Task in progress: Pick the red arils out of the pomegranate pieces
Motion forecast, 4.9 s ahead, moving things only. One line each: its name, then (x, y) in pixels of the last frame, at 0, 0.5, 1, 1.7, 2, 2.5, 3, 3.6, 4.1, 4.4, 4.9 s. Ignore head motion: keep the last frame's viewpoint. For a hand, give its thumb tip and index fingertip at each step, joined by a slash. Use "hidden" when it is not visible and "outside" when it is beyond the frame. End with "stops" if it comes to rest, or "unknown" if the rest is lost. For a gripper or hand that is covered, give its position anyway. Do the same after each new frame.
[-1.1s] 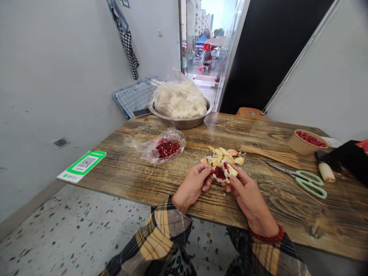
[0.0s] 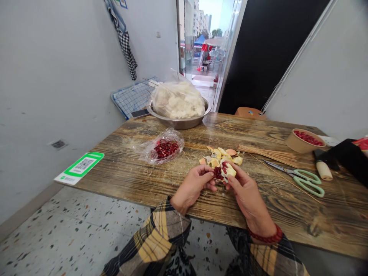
pomegranate piece with exposed red arils: (223, 172) (221, 171) (225, 170) (226, 170) (230, 169) (232, 164) (228, 170) (225, 167) (214, 164) (206, 161) (206, 163)
pomegranate piece with pale membrane: hidden hidden hidden hidden hidden hidden hidden (242, 166) (248, 167) (237, 176) (224, 184)
small handful of red arils: hidden (206, 178) (203, 174) (174, 146) hidden hidden hidden hidden hidden hidden hidden
left hand: (219, 174)/(215, 173) (211, 170)/(212, 171) (209, 166)/(207, 167) (179, 140)/(177, 141) (201, 143)/(196, 141) (237, 177)/(234, 159) (233, 182)/(227, 164) (233, 176)/(223, 163) (222, 170)/(212, 160) (212, 167)/(204, 157) (212, 169)/(206, 158)
right hand: (226, 176)/(226, 162) (223, 178)/(225, 162) (230, 172)/(228, 164) (232, 171)/(226, 163) (238, 168)/(230, 163) (243, 168)/(235, 157) (234, 175)/(232, 161) (238, 171)/(238, 161) (245, 171)/(247, 161) (232, 185)/(232, 168) (224, 190)/(221, 175)

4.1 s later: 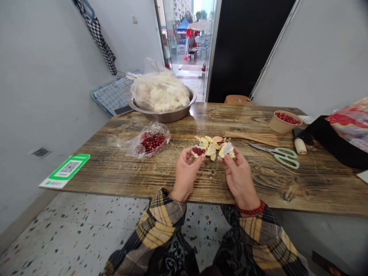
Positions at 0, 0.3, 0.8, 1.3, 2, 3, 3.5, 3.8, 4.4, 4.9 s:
pomegranate piece with exposed red arils: (198, 152) (191, 150) (191, 152) (203, 152) (205, 143) (211, 151) (212, 154) (213, 156) (212, 159) (212, 161)
pomegranate piece with pale membrane: (227, 150) (219, 160) (208, 169) stops
left hand: (205, 156)/(196, 149) (196, 154)/(189, 147) (196, 156)/(191, 148) (208, 157)/(200, 147) (213, 149)/(205, 138) (209, 149)/(206, 147) (211, 149)/(208, 156) (212, 151)/(208, 159) (209, 152)/(205, 159) (204, 151)/(205, 159)
right hand: (225, 155)/(229, 146) (216, 169)/(216, 154) (210, 175)/(206, 162) (212, 162)/(213, 148) (208, 148)/(208, 136) (211, 160)/(211, 144) (210, 164)/(210, 148) (212, 165)/(211, 149) (211, 169)/(210, 153) (212, 170)/(210, 153)

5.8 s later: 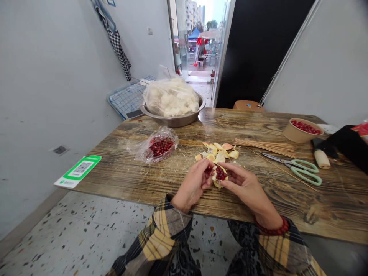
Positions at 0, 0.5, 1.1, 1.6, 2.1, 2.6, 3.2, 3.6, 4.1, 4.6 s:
pomegranate piece with exposed red arils: (220, 173) (220, 177) (219, 176) (219, 175) (219, 175) (220, 174) (220, 174) (228, 166) (238, 161) (237, 161)
small handful of red arils: (208, 172) (208, 173) (208, 174) (208, 174) (208, 175) (206, 173) (208, 178) (208, 180) (165, 146) (161, 145)
left hand: (212, 161)/(213, 168) (220, 169)/(213, 172) (212, 167)/(213, 169) (221, 171)/(215, 173) (211, 165)/(214, 170) (221, 173)/(215, 176) (215, 168)/(216, 173) (215, 170)/(213, 173) (170, 138)/(171, 141) (168, 135)/(168, 137)
right hand: (220, 183)/(217, 165) (218, 184)/(216, 167) (218, 185)/(216, 168) (217, 184)/(216, 167) (218, 184)/(216, 167) (218, 183)/(218, 167) (218, 182)/(219, 167) (225, 176)/(228, 160) (239, 165)/(239, 156) (238, 167)/(237, 157)

